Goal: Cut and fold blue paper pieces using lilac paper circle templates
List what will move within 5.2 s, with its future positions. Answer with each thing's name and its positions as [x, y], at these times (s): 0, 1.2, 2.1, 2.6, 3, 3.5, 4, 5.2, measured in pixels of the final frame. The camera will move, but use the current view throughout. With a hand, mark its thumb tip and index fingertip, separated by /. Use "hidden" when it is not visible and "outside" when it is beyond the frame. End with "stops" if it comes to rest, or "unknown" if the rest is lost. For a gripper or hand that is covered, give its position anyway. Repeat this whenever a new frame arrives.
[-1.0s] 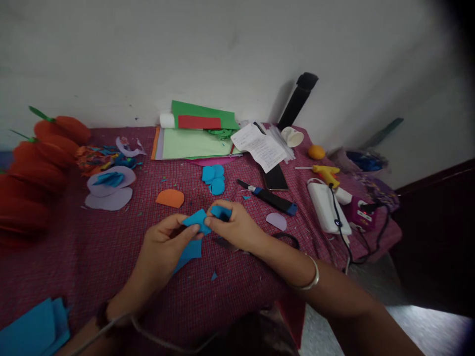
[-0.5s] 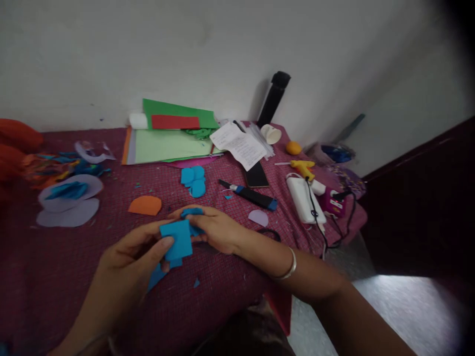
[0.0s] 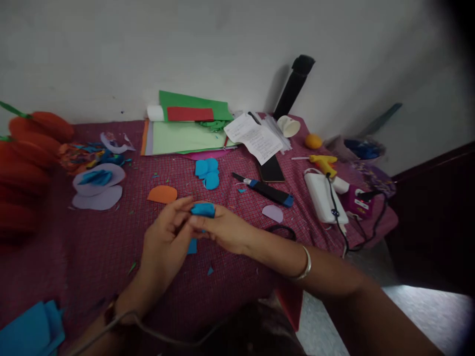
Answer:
stack of folded blue paper: [203, 211] [215, 197] [217, 197] [214, 207] stops
blue paper piece: [191, 246] [185, 232] [190, 218] [186, 218] [187, 220] [181, 215] [182, 213] [190, 235]
left hand: [198, 217]/[193, 200] [186, 244]/[194, 236] [178, 248]/[202, 241] [174, 223]/[175, 230] [181, 227]/[172, 237] [174, 227]/[166, 237] [175, 224]/[166, 234] unknown
right hand: [187, 220]/[189, 219] [204, 199]/[196, 207] [196, 207]/[212, 215] [199, 217]/[207, 219] [203, 218]/[201, 221] [190, 216]/[198, 217] [194, 216]/[202, 218] [192, 227]/[198, 222]

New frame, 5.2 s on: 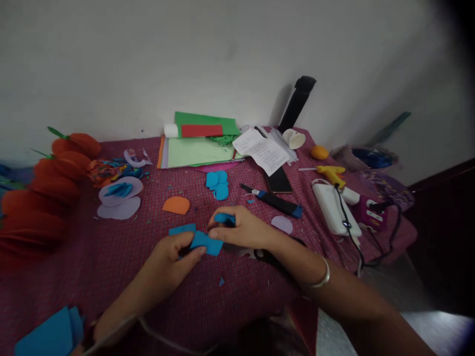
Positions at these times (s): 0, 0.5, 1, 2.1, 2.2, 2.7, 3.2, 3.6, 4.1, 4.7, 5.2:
stack of folded blue paper: [225, 219] [224, 220] [224, 219] [213, 227] [215, 213] [217, 211] [216, 210] [216, 213] [220, 200] [221, 209] [222, 213]
blue paper piece: [206, 243] [202, 230] [204, 235] hidden hidden hidden hidden hidden hidden hidden hidden
right hand: [207, 236]/[211, 232] [207, 229]/[218, 232] [206, 229]/[217, 233] [223, 228]/[211, 225] [225, 213]/[221, 215] [225, 214]/[224, 212] [224, 212]/[224, 214] [222, 216]/[222, 215] [223, 202]/[229, 205] [222, 210]/[225, 212] [221, 214]/[224, 214]

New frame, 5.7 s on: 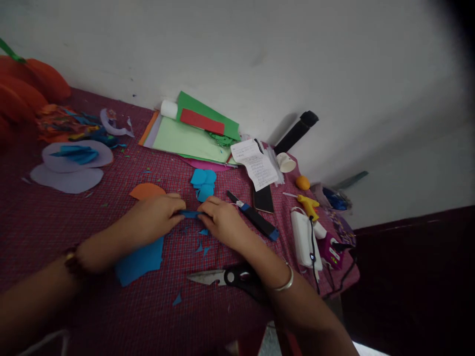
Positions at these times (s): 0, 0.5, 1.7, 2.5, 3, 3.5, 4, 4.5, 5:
stack of folded blue paper: [190, 214] [204, 199] [166, 209] [159, 215] [167, 213] [166, 220] [169, 217] [170, 219] [172, 214]
lilac paper template: hidden hidden [253, 245] [174, 217] [172, 218] [172, 218] [173, 217] [172, 221] [173, 217]
left hand: [181, 214]/[178, 222] [201, 204]/[194, 208] [166, 227]/[155, 223] [164, 223]/[146, 236] [167, 226]/[157, 235] [167, 227]/[156, 242] [173, 226]/[163, 235] [171, 228]/[162, 237] [173, 229]/[167, 236]
right hand: [200, 215]/[198, 219] [207, 205]/[213, 209] [258, 247]/[263, 247] [176, 220]/[185, 219] [171, 218]/[180, 222] [175, 219]/[185, 224] [179, 218]/[185, 222] stops

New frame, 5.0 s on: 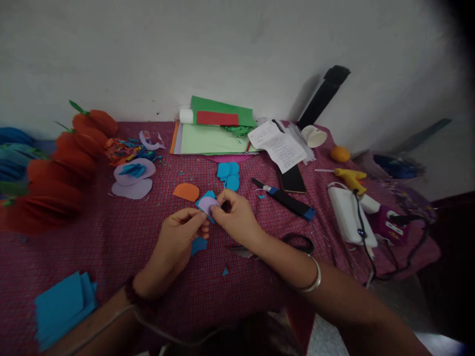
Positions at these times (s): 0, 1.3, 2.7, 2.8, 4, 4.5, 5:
stack of folded blue paper: [206, 204] [207, 203] [203, 197] [204, 198] [133, 244] hidden outside
lilac paper template: [208, 206] [209, 208] [205, 202] [206, 202] [153, 243] hidden outside
black-handled scissors: [266, 250] [266, 250] [266, 250] [266, 250] [277, 251] [283, 310] [231, 353]
left hand: [210, 215]/[206, 222] [208, 209]/[204, 219] [201, 209]/[204, 214] [199, 209]/[204, 215] [161, 247]/[157, 241] unknown
right hand: [214, 207]/[218, 210] [215, 210]/[220, 211] [214, 203]/[217, 189] [214, 202]/[218, 199] [308, 267]/[282, 245] outside/[267, 295] unknown

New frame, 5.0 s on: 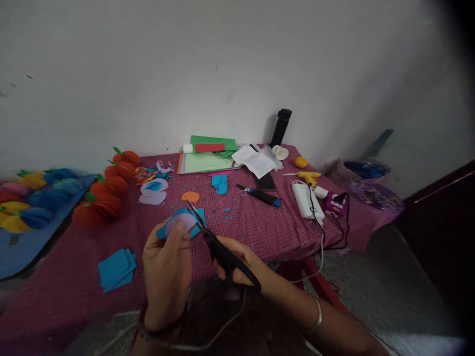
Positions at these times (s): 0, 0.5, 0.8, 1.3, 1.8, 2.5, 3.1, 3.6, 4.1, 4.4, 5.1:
stack of folded blue paper: [174, 224] [178, 222] [178, 223] [181, 221] [188, 224] [195, 227] stops
lilac paper template: [180, 223] [183, 222] [184, 223] [188, 223] [195, 226] [202, 228] stops
black-handled scissors: [217, 246] [216, 245] [216, 244] [220, 246] [227, 242] stops
left hand: [184, 222]/[178, 226] [187, 220]/[181, 224] [190, 219]/[183, 227] [191, 219]/[185, 224] [200, 223]/[194, 229] [207, 225]/[200, 233] [207, 224]/[198, 230] [207, 226]/[204, 224] [211, 226]/[206, 227] [210, 225]/[206, 226] [208, 228]/[205, 225]
right hand: [233, 284]/[208, 241] [221, 278]/[211, 240] [222, 275]/[210, 240] [219, 273]/[213, 241] [245, 267]/[218, 243] [236, 265]/[222, 241] [236, 264]/[222, 241] [234, 265]/[221, 238] [244, 265]/[222, 241] [239, 262]/[221, 241] [235, 265]/[222, 244]

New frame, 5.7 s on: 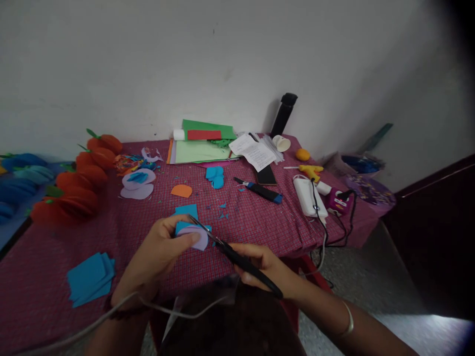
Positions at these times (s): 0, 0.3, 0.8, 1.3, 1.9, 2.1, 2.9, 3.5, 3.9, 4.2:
stack of folded blue paper: [189, 232] [190, 230] [192, 228] [193, 229] [204, 240] [203, 233] hidden hidden hidden hidden
lilac paper template: [194, 237] [196, 236] [198, 232] [197, 229] [204, 242] [203, 237] [193, 226] [180, 229] [174, 231] [183, 233]
black-handled scissors: [231, 253] [235, 252] [236, 247] [237, 216] [245, 216] [245, 216] [235, 219] [240, 220] [224, 242] [218, 253]
left hand: [202, 234]/[201, 235] [203, 234]/[203, 232] [205, 231]/[204, 230] [205, 229]/[210, 229] [211, 240]/[220, 242] [212, 238]/[217, 237] [200, 221]/[194, 219] [188, 222]/[185, 220] [179, 225]/[174, 227] [192, 225]/[188, 224]
right hand: [238, 283]/[222, 249] [244, 280]/[225, 247] [244, 277]/[227, 245] [251, 228]/[239, 213] [216, 243]/[215, 243] [215, 236]/[221, 240] [253, 232]/[242, 223] [250, 234]/[242, 218] [240, 280]/[214, 236] [232, 301]/[212, 242]

